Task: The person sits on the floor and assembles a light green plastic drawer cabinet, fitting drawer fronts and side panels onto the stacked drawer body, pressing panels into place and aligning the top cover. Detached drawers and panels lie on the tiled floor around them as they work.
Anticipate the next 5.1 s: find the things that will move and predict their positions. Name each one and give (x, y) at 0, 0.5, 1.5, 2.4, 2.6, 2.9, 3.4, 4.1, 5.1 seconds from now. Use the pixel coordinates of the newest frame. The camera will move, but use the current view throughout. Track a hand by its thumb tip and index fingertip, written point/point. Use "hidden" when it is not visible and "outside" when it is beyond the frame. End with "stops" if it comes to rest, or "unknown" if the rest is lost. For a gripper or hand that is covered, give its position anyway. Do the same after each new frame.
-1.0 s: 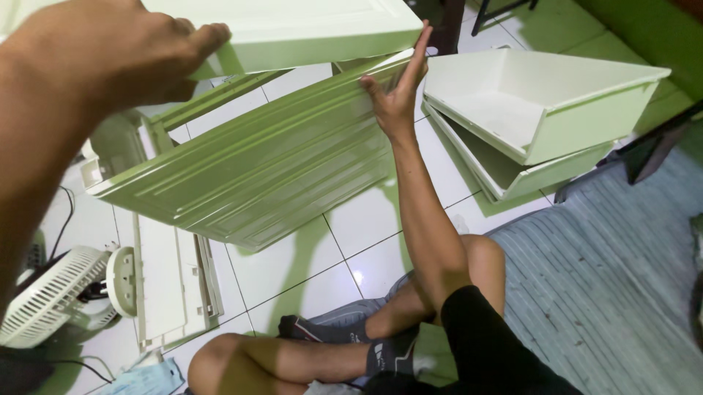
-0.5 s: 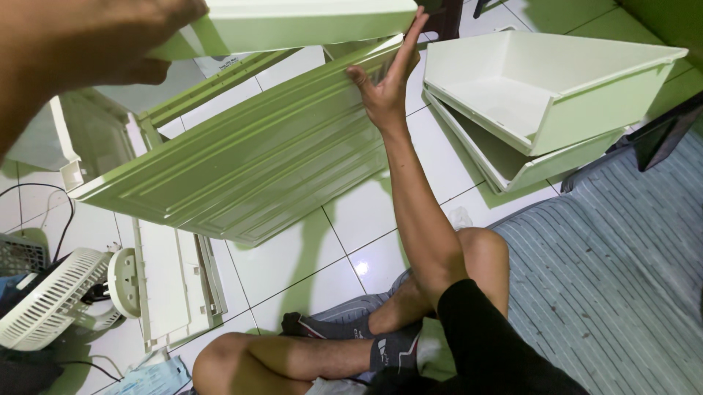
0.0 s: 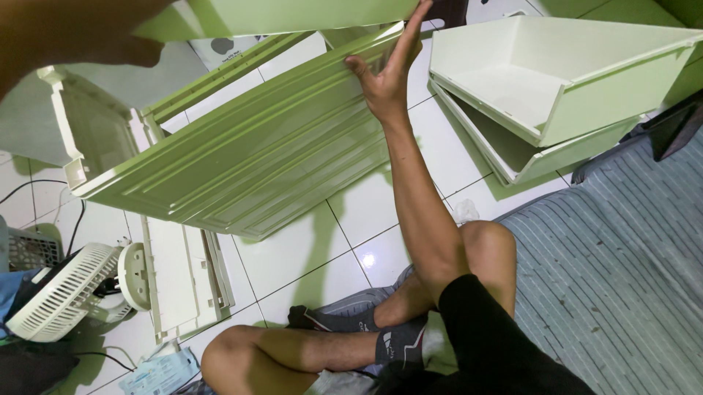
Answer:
light green cabinet top cover: (269, 13) (256, 21) (194, 73) (210, 65) (210, 65) (210, 65) (210, 65) (210, 65) (267, 59)
light green ribbed cabinet body: (255, 148) (255, 146) (278, 152) (266, 144) (269, 143) (270, 150) (272, 150) (259, 153) (247, 175)
left hand: (161, 63)/(170, 13) (164, 91)/(185, 35) (189, 119)/(196, 77) (169, 192)/(132, 183) (168, 193)/(130, 183) (170, 196)/(131, 184) (149, 204)/(136, 187) (172, 200)/(155, 191) (170, 197)/(140, 180)
right hand: (346, 62)/(427, 12) (344, 60)/(419, 14) (382, 92)/(388, 62) (387, 80)/(392, 58) (387, 80)/(394, 59) (393, 87)/(401, 66) (395, 90)/(402, 68) (286, 132)/(275, 96) (164, 158)/(142, 143)

